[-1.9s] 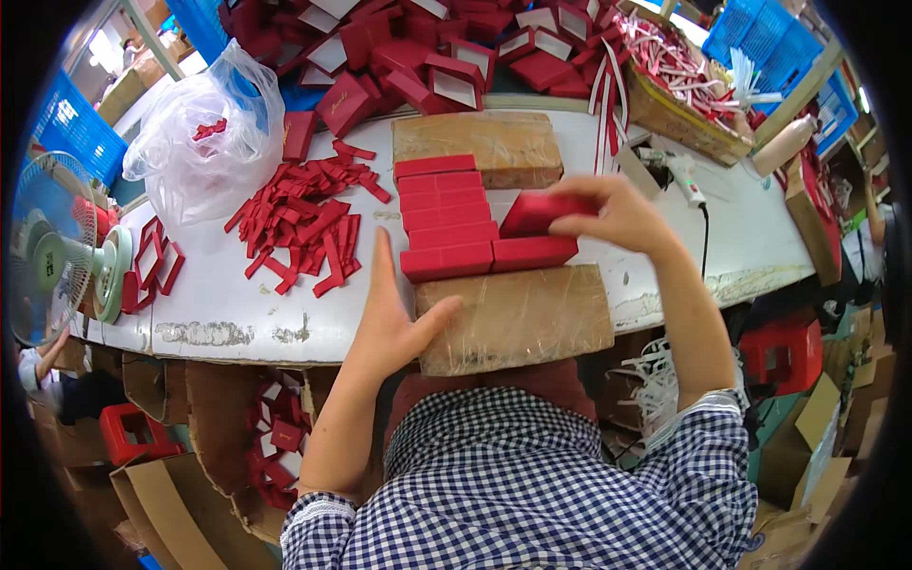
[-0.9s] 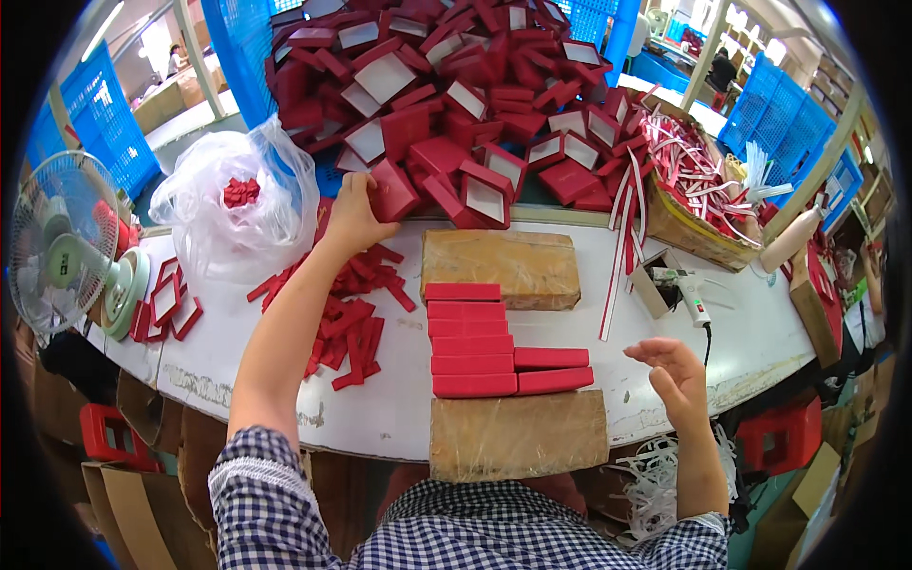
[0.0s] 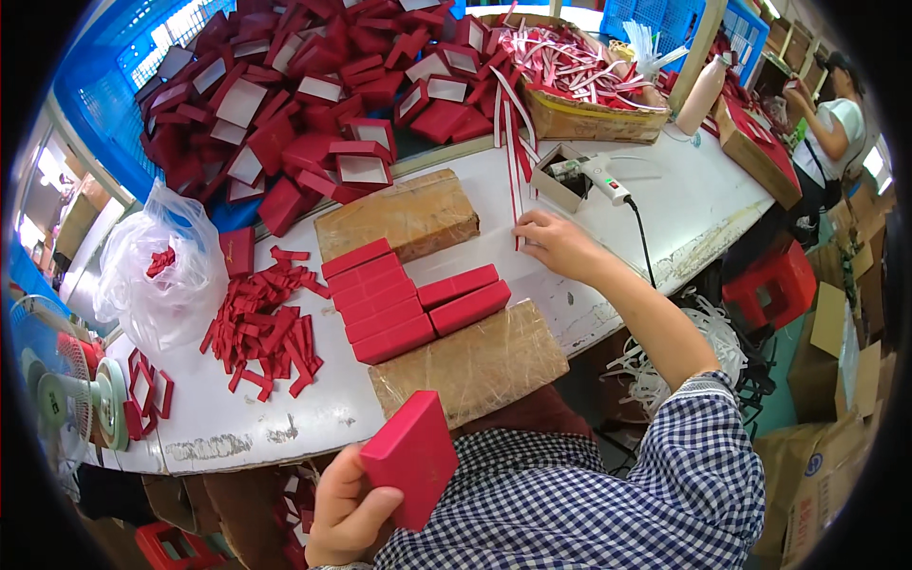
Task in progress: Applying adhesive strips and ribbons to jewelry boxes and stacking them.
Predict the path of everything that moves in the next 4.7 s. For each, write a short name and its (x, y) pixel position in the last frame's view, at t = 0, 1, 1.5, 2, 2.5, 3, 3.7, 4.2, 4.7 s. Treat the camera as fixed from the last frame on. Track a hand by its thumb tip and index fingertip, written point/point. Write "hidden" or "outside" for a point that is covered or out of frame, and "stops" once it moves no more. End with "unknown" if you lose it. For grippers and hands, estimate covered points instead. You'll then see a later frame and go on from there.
red jewelry box: (413, 459) (341, 447) (365, 426) (363, 439) (362, 434) (332, 455) (390, 471) (399, 472) (359, 426)
red adhesive ribbon strip: (514, 192) (508, 267) (460, 393) (467, 348) (476, 352) (453, 415) (421, 438) (466, 498) (444, 406)
left hand: (380, 485)/(378, 441) (342, 456)/(335, 450) (399, 423)/(393, 408) (402, 424)/(399, 420) (418, 443)/(415, 439) (270, 453)/(281, 451) (412, 448)/(405, 443) (440, 502)/(417, 497) (383, 445)/(393, 419)
right hand: (525, 239)/(522, 230) (519, 266)/(512, 253) (468, 406)/(474, 400) (443, 411)/(442, 401) (440, 431)/(429, 424) (700, 315)/(701, 312) (437, 432)/(416, 406) (491, 462)/(470, 448) (461, 410)/(464, 426)

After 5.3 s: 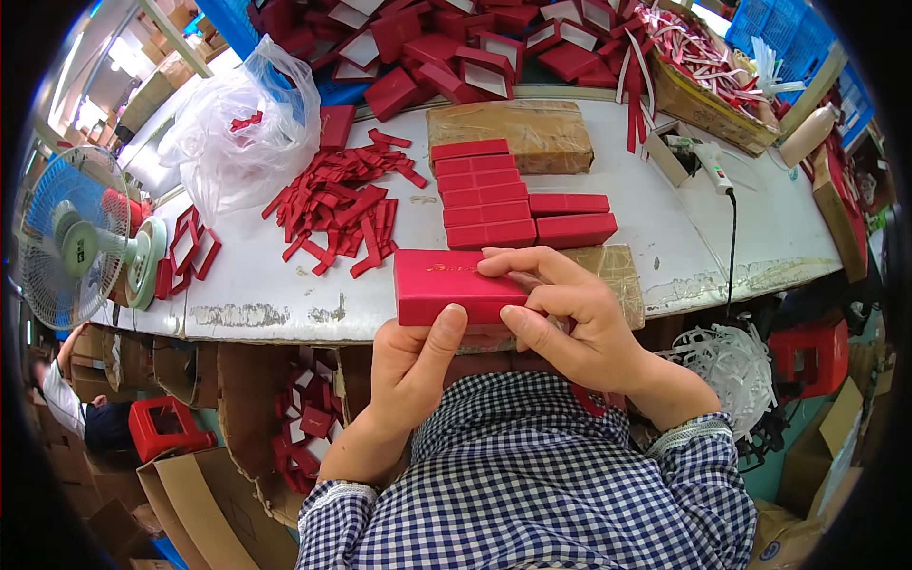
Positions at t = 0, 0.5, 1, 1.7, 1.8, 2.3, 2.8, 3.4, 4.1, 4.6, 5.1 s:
red jewelry box: (459, 288) (441, 270) (376, 271) (450, 322) (466, 327) (423, 283) (461, 307) (426, 292) (453, 318) (488, 399) (619, 230)
red adhesive ribbon strip: (524, 306) (525, 306) (519, 292) (534, 312) (549, 324) (503, 309) (538, 303) (505, 307) (546, 304) hidden hidden
left hand: (448, 309)/(487, 297) (476, 319)/(477, 288) (392, 305)/(396, 275) (374, 349)/(405, 319) (378, 353)/(418, 321) (441, 333)/(438, 281) (394, 348)/(437, 286) (411, 339)/(420, 291) (392, 350)/(438, 296) (427, 385)/(502, 354) (506, 392)/(463, 278)
right hand: (509, 322)/(525, 332) (510, 314)/(513, 309) (597, 300)/(592, 289) (554, 296)/(558, 322) (554, 311)/(558, 325) (550, 305)/(551, 244) (550, 295)/(551, 301) (550, 284)/(557, 277) (520, 333)/(540, 307) (517, 400)/(503, 298) (625, 271)/(644, 220)

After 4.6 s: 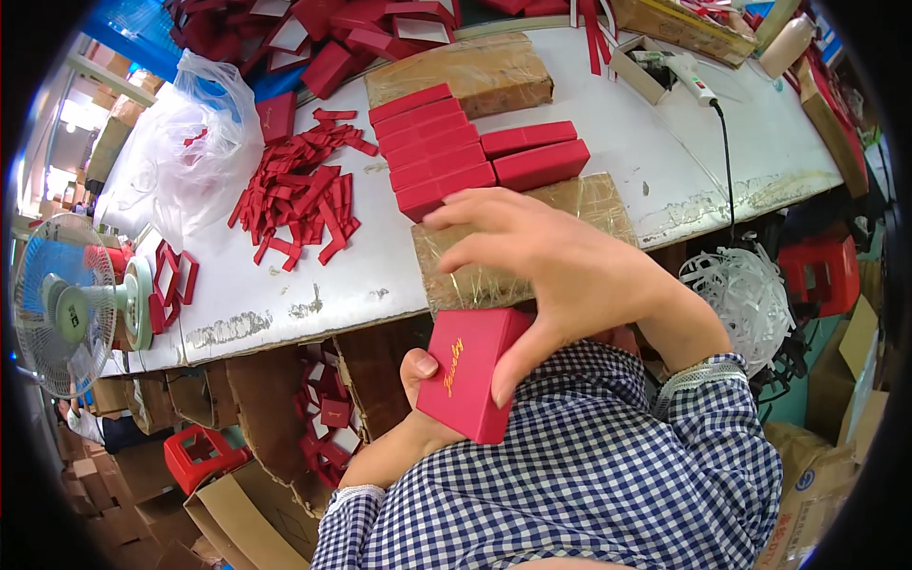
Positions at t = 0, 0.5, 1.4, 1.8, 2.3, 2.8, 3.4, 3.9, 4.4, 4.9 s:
red jewelry box: (472, 373) (577, 152) (524, 120) stops
red jewelry box: (328, 68) (328, 68) (328, 68) (335, 68) (305, 25) (525, 142) (562, 337) (524, 343) (451, 317) (379, 287)
red adhesive ribbon strip: hidden (596, 45) (596, 45) (596, 45) (596, 45) (596, 45) (596, 45) (557, 50) (572, 59) (623, 96)
left hand: (410, 366)/(484, 319) (491, 363)/(423, 243) (361, 131)/(313, 91) (344, 97)/(321, 67) (344, 60)/(270, 9) (555, 221)/(408, 90) (514, 370)/(517, 331) (487, 387)/(484, 344) (432, 339)/(399, 282) (415, 304)/(409, 276)
right hand: (502, 372)/(466, 259) (601, 204)/(615, 138) (601, 82)/(580, 102) (579, 99)/(565, 116) (588, 93)/(571, 111) (564, 171)/(560, 104) (598, 101)/(597, 78) (576, 117)/(574, 101) (602, 119)/(599, 110) (662, 111)/(671, 98)

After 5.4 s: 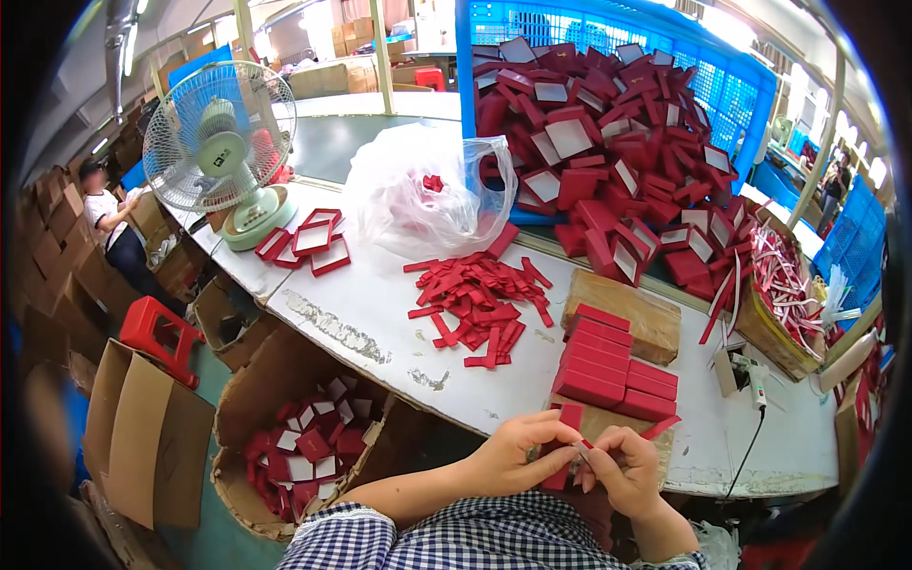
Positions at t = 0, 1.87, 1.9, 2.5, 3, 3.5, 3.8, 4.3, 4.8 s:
red jewelry box: (564, 439) (608, 457) (607, 459) (570, 432) (575, 419) (575, 421) (543, 390) (569, 430) (573, 423)
red adhesive ribbon strip: (656, 429) (629, 466) (630, 468) (605, 426) (598, 448) (604, 457) (591, 438) (608, 444) (599, 458)
left hand: (572, 454)/(580, 441) (579, 450)/(581, 447) (579, 452)/(581, 449) (528, 451)/(549, 427) (545, 426)/(565, 429) (555, 449)/(568, 427) (512, 416)/(521, 393) (488, 433)/(525, 412) (549, 463)/(560, 430)
right hand: (591, 454)/(591, 456) (711, 518)/(749, 491) (679, 514)/(724, 482) (611, 439)/(598, 449) (582, 452)/(588, 462) (582, 452)/(592, 458) (624, 455)/(630, 448) (610, 445)/(601, 458) (577, 467)/(585, 462)

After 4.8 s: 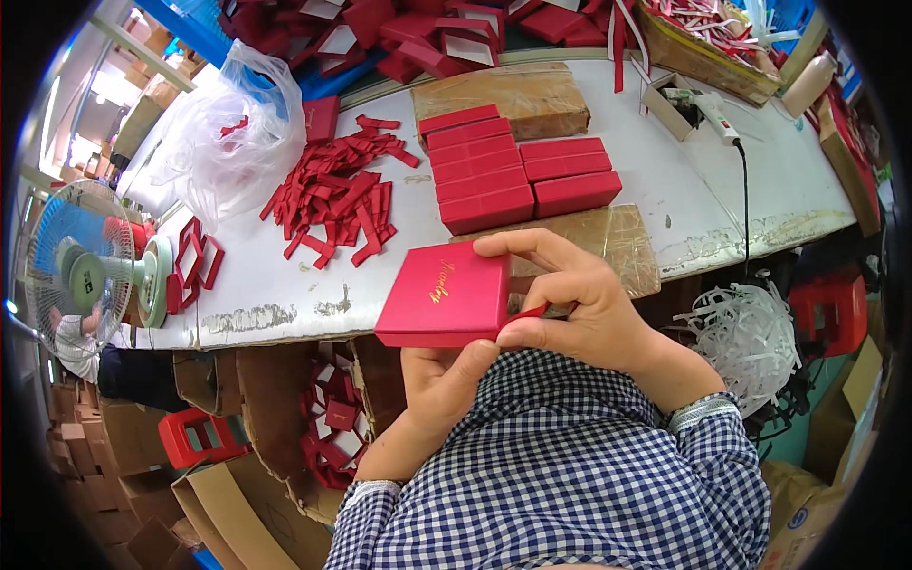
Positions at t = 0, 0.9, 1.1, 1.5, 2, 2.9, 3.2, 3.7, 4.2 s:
red jewelry box: (445, 294) (454, 295) (411, 290) (440, 308) (447, 314) (455, 374) (648, 64) (545, 128) (540, 132)
red adhesive ribbon strip: (527, 313) (539, 304) (517, 310) (509, 304) (534, 288) hidden hidden hidden hidden
left hand: (479, 340)/(470, 292) (404, 349)/(444, 278) (450, 345)/(439, 299) (397, 366)/(419, 300) (386, 360)/(433, 286) (419, 404)/(459, 336) (506, 318)/(407, 196) (495, 256)/(429, 185) (470, 305)/(403, 252)
right hand: (511, 334)/(522, 318) (525, 338)/(539, 328) (512, 320)/(520, 294) (539, 276)/(548, 284) (511, 330)/(523, 286) (544, 429)/(532, 380) (684, 144)/(691, 116) (569, 112)/(560, 129) (549, 47)/(572, 3)

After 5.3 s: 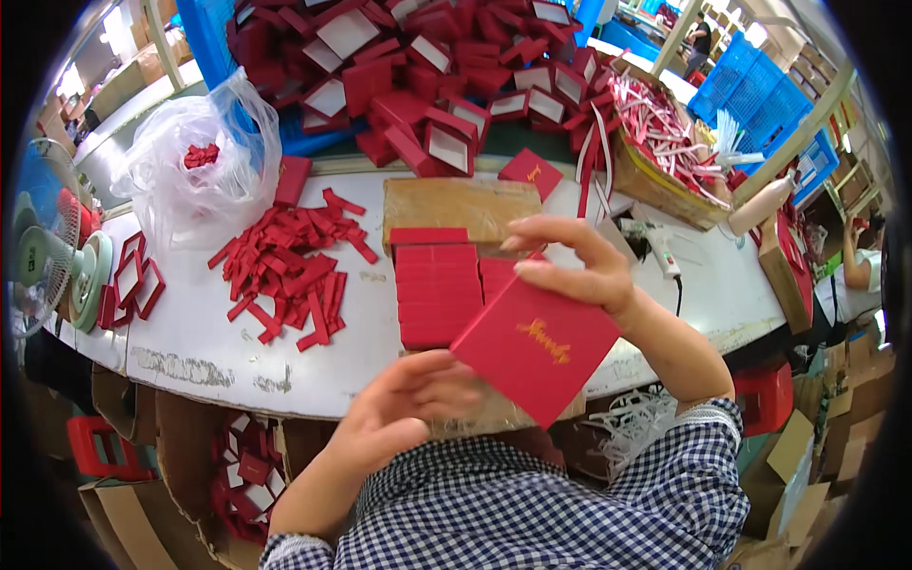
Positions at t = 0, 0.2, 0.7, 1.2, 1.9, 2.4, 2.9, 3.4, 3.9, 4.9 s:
red jewelry box: (537, 346) (499, 399) (425, 440) (367, 402) (419, 411) (404, 433) (419, 425) (364, 428) (451, 539) (397, 472)
red adhesive ribbon strip: (584, 190) (584, 190) (584, 164) (540, 293) (524, 407) (522, 419) (531, 400) (510, 383) (494, 393) (432, 428)
left hand: (417, 417)/(435, 355) (458, 447)/(477, 379) (411, 463)/(412, 425) (398, 433)/(404, 418) (453, 446)/(456, 428) (453, 456)/(450, 448) (450, 454)/(451, 446) (359, 396)/(361, 387) (452, 465)/(447, 467) (408, 458)/(401, 453)
right hand: (540, 292)/(517, 272) (517, 322)/(494, 292) (576, 208)/(575, 210) (545, 331)/(542, 332) (473, 423)/(478, 422) (469, 443)/(462, 434) (480, 440)/(467, 431) (704, 389)/(709, 378) (664, 387)/(666, 368) (460, 375)/(456, 355)

